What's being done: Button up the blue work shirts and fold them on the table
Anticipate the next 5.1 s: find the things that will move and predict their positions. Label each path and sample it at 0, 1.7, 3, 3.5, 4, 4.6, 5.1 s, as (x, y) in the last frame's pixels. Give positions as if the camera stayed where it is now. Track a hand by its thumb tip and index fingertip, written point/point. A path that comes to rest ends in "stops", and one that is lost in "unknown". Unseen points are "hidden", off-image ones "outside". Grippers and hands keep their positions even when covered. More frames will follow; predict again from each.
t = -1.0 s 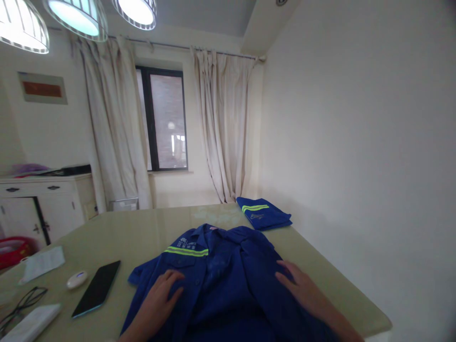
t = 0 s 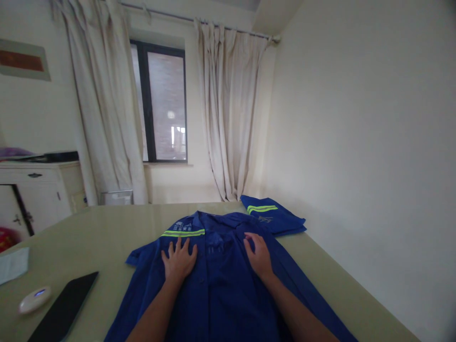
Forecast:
blue short-sleeved work shirt with reflective stripes: (217, 278) (204, 285) (217, 273) (217, 273) (215, 268) (209, 265) (205, 264)
left hand: (195, 245)/(189, 239) (223, 295)/(222, 294) (198, 276)/(206, 265) (167, 255)/(163, 260) (148, 224)/(147, 222) (203, 251)/(202, 238) (211, 253)/(207, 240)
right hand: (248, 240)/(245, 235) (268, 262)/(270, 250) (224, 256)/(227, 244) (224, 256)/(227, 243) (223, 256)/(226, 244) (221, 250)/(225, 238) (219, 231)/(220, 225)

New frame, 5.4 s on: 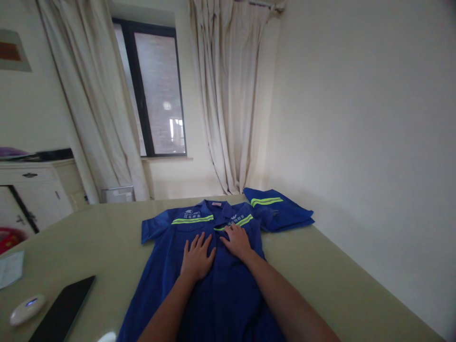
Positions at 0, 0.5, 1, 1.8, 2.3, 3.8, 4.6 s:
left hand: (214, 249)/(211, 236) (212, 249)/(212, 236) (203, 242)/(206, 242) (220, 336)/(223, 332) (209, 270)/(213, 276) (212, 291)/(213, 291) (211, 290)/(220, 288)
right hand: (221, 238)/(224, 232) (220, 224)/(219, 219) (212, 313)/(212, 302) (235, 259)/(241, 259) (227, 270)/(229, 262) (219, 281)/(222, 286) (220, 288)/(219, 287)

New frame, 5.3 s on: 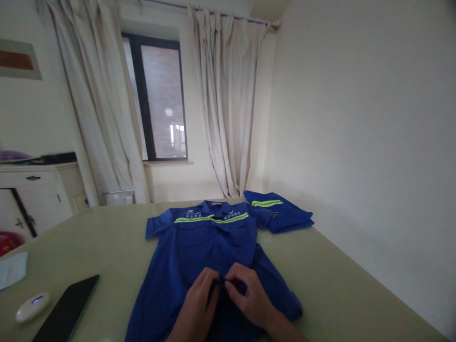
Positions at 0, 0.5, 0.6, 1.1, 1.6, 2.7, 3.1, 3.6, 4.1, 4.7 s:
left hand: (217, 285)/(223, 285) (217, 284)/(220, 281) (217, 286)/(220, 284) (215, 283)/(219, 284) (219, 284)/(218, 284) (215, 278)/(213, 279) (217, 279)/(218, 280) (215, 278)/(215, 275) (217, 280)/(216, 280) (215, 277)/(216, 275)
right hand: (226, 282)/(226, 285) (222, 281)/(224, 281) (223, 282)/(223, 282) (222, 283)/(220, 282) (222, 283)/(221, 281) (222, 287)/(218, 293) (223, 287)/(218, 288) (222, 286)/(219, 290) (217, 296)/(213, 296) (215, 302)/(214, 283)

